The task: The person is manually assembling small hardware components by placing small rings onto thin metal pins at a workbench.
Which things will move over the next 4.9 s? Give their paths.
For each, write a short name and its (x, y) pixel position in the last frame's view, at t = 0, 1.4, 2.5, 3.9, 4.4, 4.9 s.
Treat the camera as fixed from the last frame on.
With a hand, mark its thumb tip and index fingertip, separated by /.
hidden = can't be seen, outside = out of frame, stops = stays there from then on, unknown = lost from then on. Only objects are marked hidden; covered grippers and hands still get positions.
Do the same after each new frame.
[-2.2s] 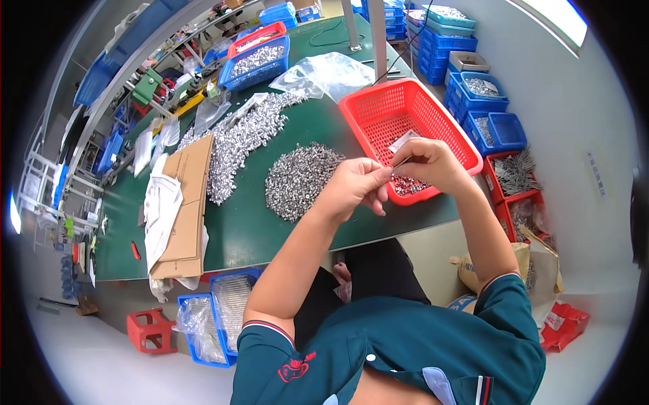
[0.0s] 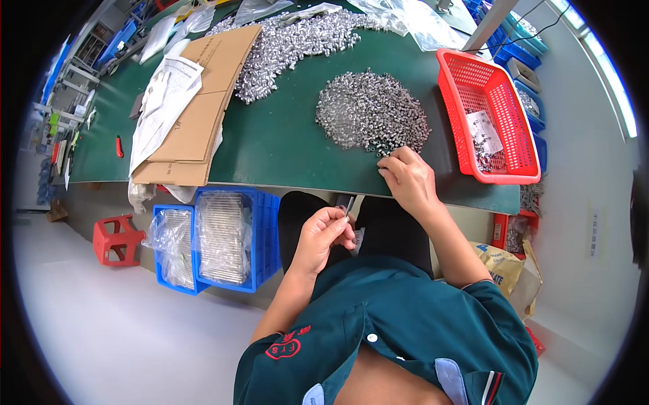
thin metal pin with plastic tag: hidden (377, 219) (368, 200) (368, 206) (366, 202) (373, 204)
right hand: (385, 170)/(384, 162) (376, 228)/(375, 222) (383, 185)/(382, 182) (398, 165)/(400, 160) (400, 166)/(402, 160) (387, 200)/(387, 193)

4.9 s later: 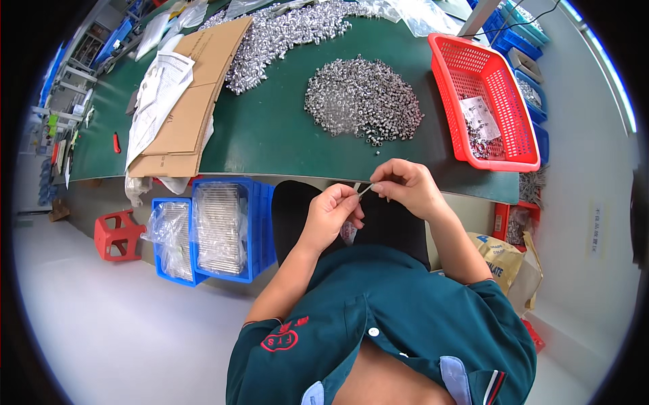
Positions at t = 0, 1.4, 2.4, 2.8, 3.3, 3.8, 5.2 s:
thin metal pin with plastic tag: (363, 191) (359, 194) (360, 200) (360, 196) (361, 202) (368, 222) (355, 191)
left hand: (355, 196)/(358, 198) (350, 200)/(354, 205) (350, 203)/(352, 207) (350, 200)/(354, 204) (353, 206)/(356, 207) (361, 221)/(364, 228) (346, 198)/(350, 203)
right hand: (377, 187)/(377, 180) (389, 158)/(386, 149) (376, 187)/(376, 188) (371, 192)/(371, 185) (375, 197)/(378, 192) (380, 217)/(380, 211) (387, 159)/(389, 154)

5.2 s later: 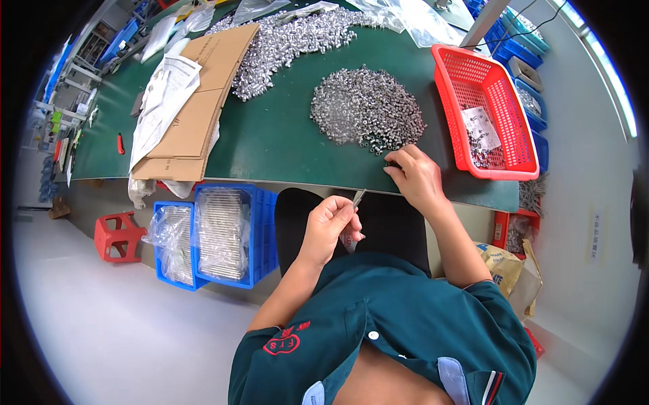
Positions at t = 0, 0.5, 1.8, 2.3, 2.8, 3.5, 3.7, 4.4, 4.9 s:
thin metal pin with plastic tag: (359, 198) (362, 198) (364, 208) (367, 212) (369, 212) (370, 207) (371, 207) (373, 208) (372, 216)
small metal ring: (387, 165) (371, 191) (372, 203) (372, 206) (374, 206) (380, 200) (381, 202) (382, 200) (380, 211)
left hand: (351, 206)/(354, 210) (354, 204)/(358, 208) (354, 211)/(354, 212) (359, 214)/(364, 218) (362, 213)/(366, 218) (361, 210)/(364, 213) (360, 211)/(363, 214) (363, 210)/(368, 213) (364, 218)/(370, 224)
right hand: (391, 167)/(393, 162) (375, 189)/(372, 186) (379, 202)/(378, 200) (377, 203)/(371, 195) (381, 201)/(377, 197) (390, 191)/(374, 196) (390, 193)/(374, 197) (387, 200)/(380, 196) (389, 207)/(386, 204)

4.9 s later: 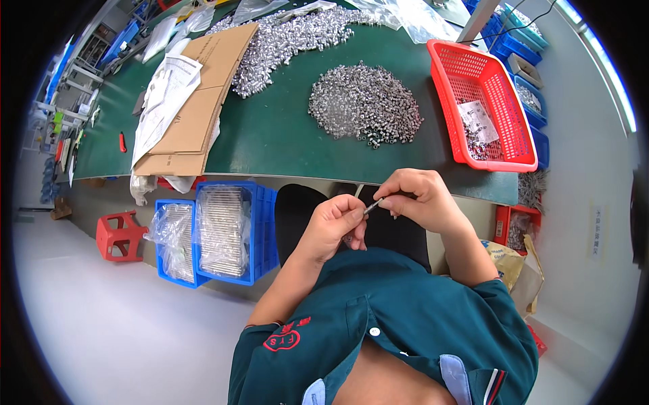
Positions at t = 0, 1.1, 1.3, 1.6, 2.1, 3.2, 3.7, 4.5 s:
thin metal pin with plastic tag: (370, 208) (377, 206) (378, 209) (379, 212) (374, 205) (380, 204) (426, 163) (465, 98)
left hand: (362, 209)/(369, 215) (372, 210)/(376, 215) (373, 214)/(377, 221) (372, 214)/(377, 219) (365, 211)/(369, 214) (370, 208)/(374, 213) (417, 162)/(416, 172) (460, 95)/(448, 92)
right hand: (387, 198)/(383, 195) (390, 195)/(389, 188) (389, 198)/(391, 194) (389, 208)/(389, 204) (392, 193)/(379, 197) (397, 202)/(398, 195) (447, 167)/(451, 159) (497, 119)/(495, 116)

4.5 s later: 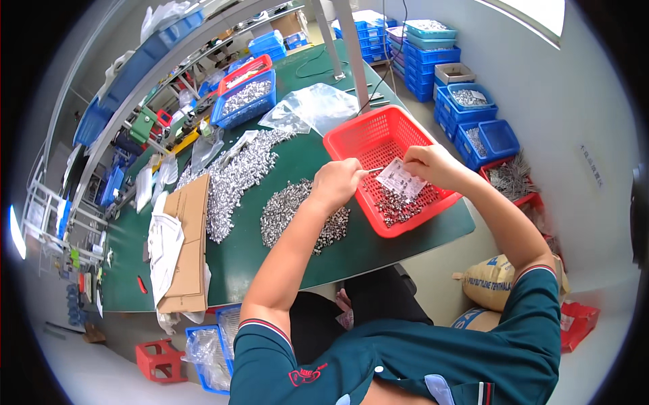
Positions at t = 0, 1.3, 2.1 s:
thin metal pin with plastic tag: (373, 170) (338, 259) (307, 296)
left hand: (366, 172)/(358, 174) (331, 263)/(337, 266) (305, 304)/(309, 300)
right hand: (408, 170)/(408, 167) (347, 256)/(341, 248) (308, 290)/(300, 287)

